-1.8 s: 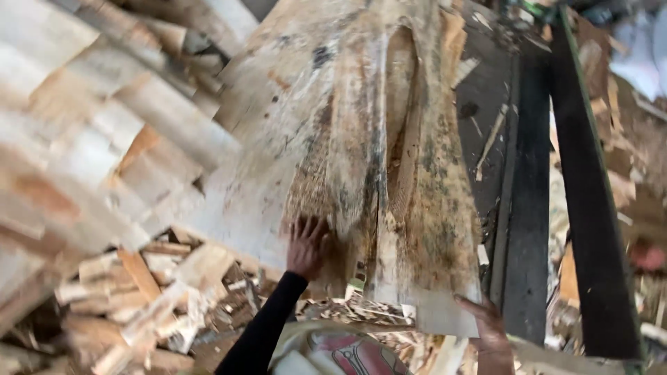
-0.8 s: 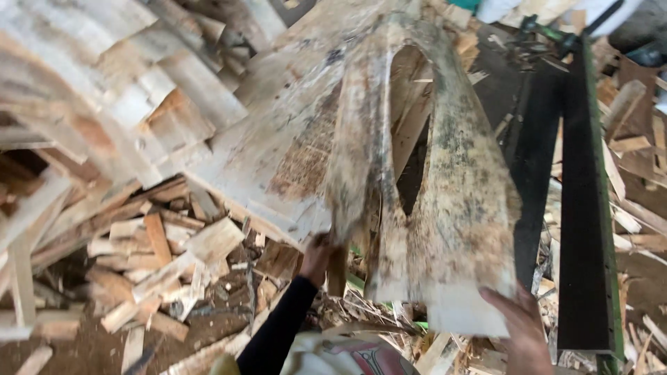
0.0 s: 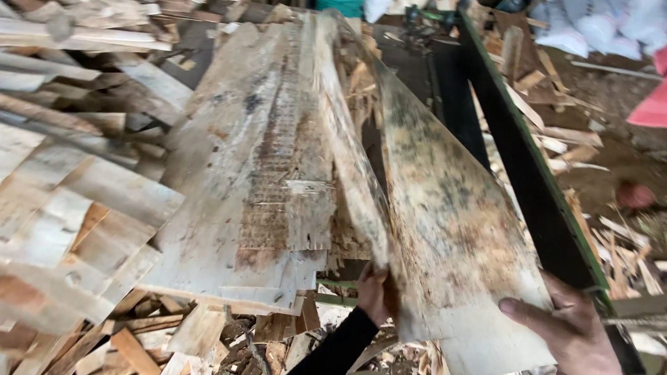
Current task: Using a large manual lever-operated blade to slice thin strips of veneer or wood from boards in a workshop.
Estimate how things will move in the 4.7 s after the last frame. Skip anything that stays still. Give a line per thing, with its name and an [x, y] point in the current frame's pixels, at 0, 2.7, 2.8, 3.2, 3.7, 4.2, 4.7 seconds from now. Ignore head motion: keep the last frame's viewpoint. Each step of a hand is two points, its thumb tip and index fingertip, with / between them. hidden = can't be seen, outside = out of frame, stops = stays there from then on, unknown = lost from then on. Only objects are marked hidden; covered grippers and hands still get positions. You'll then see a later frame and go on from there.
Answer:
mottled veneer sheet: [432, 198] [471, 176] [468, 181] [428, 188] [437, 209] [417, 210] [421, 215]
left hand: [385, 272]/[385, 258] [420, 213]/[415, 207] [416, 224]/[416, 219] [380, 251]/[378, 252] [422, 247]/[420, 236] [345, 251]/[347, 248] [393, 294]/[391, 287]
right hand: [509, 302]/[523, 251] outside/[474, 333] [476, 349]/[464, 301] [414, 319]/[406, 284] [476, 322]/[471, 318] [537, 283]/[512, 267] [541, 325]/[544, 318]

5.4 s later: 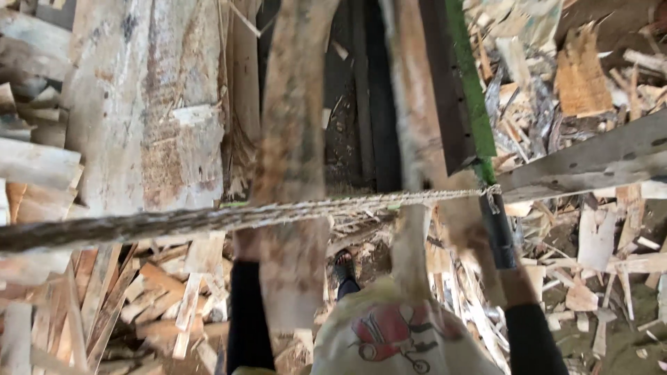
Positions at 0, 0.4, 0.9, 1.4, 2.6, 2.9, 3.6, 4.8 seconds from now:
mottled veneer sheet: [294, 146] [240, 150] [243, 151] [218, 154] [286, 98] [385, 104] [401, 98] [404, 88]
brown ragged veneer strip: hidden hidden hidden [387, 96] [320, 69] [298, 61] stops
green lever blade with black handle: [464, 94] [464, 94] [464, 94] [464, 94] [464, 94] [464, 94] [461, 57] [448, 66]
left hand: [237, 218]/[248, 208] [237, 267]/[235, 255] [230, 265]/[225, 258] [213, 266]/[210, 258] [275, 171]/[275, 161] [359, 188]/[358, 182] [410, 240]/[398, 222] [424, 215]/[413, 208]
right hand: [467, 244]/[468, 236] [463, 252]/[460, 245] [444, 242]/[441, 240] [403, 214]/[402, 216] [361, 226]/[364, 203] [426, 235]/[427, 214] [485, 224]/[489, 219] [477, 225]/[483, 207]

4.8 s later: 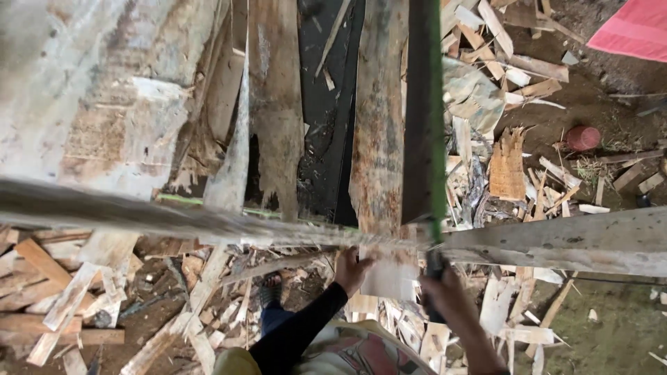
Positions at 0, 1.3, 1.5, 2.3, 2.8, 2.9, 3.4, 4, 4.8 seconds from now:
mottled veneer sheet: [380, 135] [382, 118] [380, 111] [360, 98] [369, 130] [371, 134] [374, 137] [371, 127] [379, 148]
green lever blade with black handle: [424, 130] [414, 140] [422, 133] [439, 130] [442, 133] [443, 135] [440, 134] [415, 131] [414, 155]
left hand: [372, 258]/[364, 249] [371, 196]/[364, 187] [364, 193]/[359, 189] [335, 223]/[333, 204] [326, 253]/[322, 235] [331, 261]/[322, 232] [338, 247]/[335, 214] [346, 213]/[345, 200] [349, 214]/[349, 197]
right hand: [420, 280]/[427, 263] [396, 271]/[411, 258] [404, 267]/[417, 260] [419, 277]/[437, 266] [419, 274]/[435, 263] [419, 273]/[436, 259] [422, 277]/[433, 254] [407, 261]/[421, 239] [387, 274]/[399, 263]

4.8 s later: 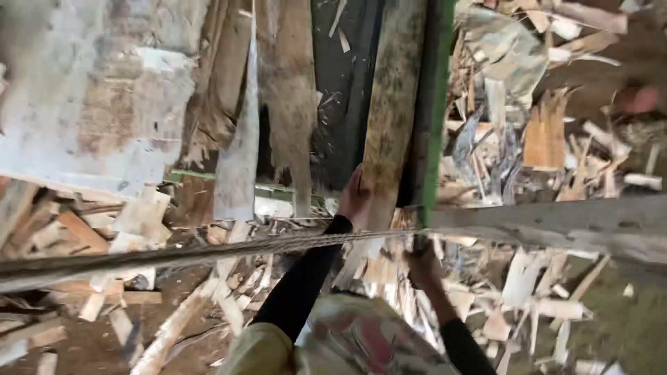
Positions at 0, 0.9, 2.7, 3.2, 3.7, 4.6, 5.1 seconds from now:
mottled veneer sheet: [392, 109] [338, 71] [105, 155] outside outside stops
brown ragged veneer strip: [286, 89] [286, 89] [286, 89] [286, 89] [286, 89] [224, 68] [248, 75]
green lever blade with black handle: [434, 115] [430, 65] [452, 85] stops
left hand: [362, 184]/[361, 165] [322, 188]/[316, 175] [268, 164]/[251, 140] outside [235, 222]/[237, 214] [272, 183]/[274, 173] [286, 149]/[264, 143]
right hand: [404, 244]/[417, 233] [427, 240]/[440, 231] unknown

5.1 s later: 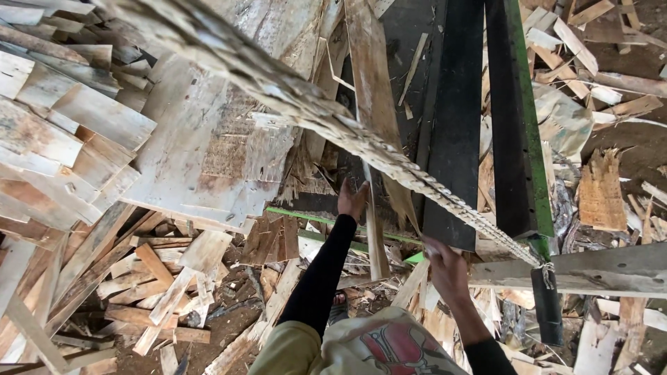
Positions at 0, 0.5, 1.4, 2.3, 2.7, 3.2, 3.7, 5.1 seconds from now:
brown ragged veneer strip: [375, 115] [383, 125] [444, 138] [458, 168] [480, 170] [471, 146] [463, 138] [462, 145]
green lever blade with black handle: [518, 135] [518, 135] [518, 135] [518, 135] [521, 139] [516, 135] [512, 132] [506, 153]
left hand: [367, 181]/[345, 176] [371, 180]/[363, 171] [414, 161]/[424, 160] [409, 211]/[411, 194] [421, 227]/[420, 207] [420, 211]/[421, 194] [421, 191]/[419, 177] [418, 182]/[420, 178]
right hand: [434, 252]/[425, 239] [429, 277]/[431, 250] [446, 270]/[445, 262] [514, 284]/[531, 268] [530, 283]/[533, 277] [519, 278]/[524, 267] [511, 271]/[517, 266] [501, 274]/[511, 275]

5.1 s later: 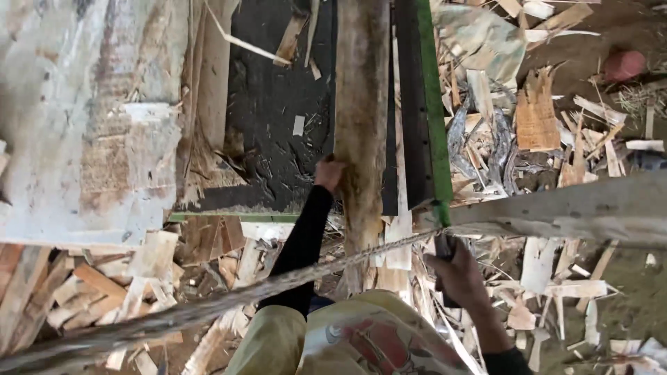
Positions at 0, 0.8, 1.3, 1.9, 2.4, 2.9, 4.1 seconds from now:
brown ragged veneer strip: [361, 125] [346, 129] [286, 179] [174, 128] [251, 106] [241, 142] [229, 152]
green lever blade with black handle: [425, 115] [442, 106] [441, 104] [444, 101] [444, 110] [441, 107] [417, 117]
left hand: [346, 159]/[348, 154] [320, 179]/[320, 178] [232, 285]/[238, 271] [238, 201]/[238, 194] [279, 138]/[288, 137] [306, 151]/[303, 146] [304, 154]/[306, 150]
right hand: [426, 255]/[438, 252] [438, 261]/[451, 258] [434, 257]/[450, 252] [452, 259]/[464, 245] [449, 249]/[460, 247] [449, 242]/[462, 244] [411, 246]/[421, 244]

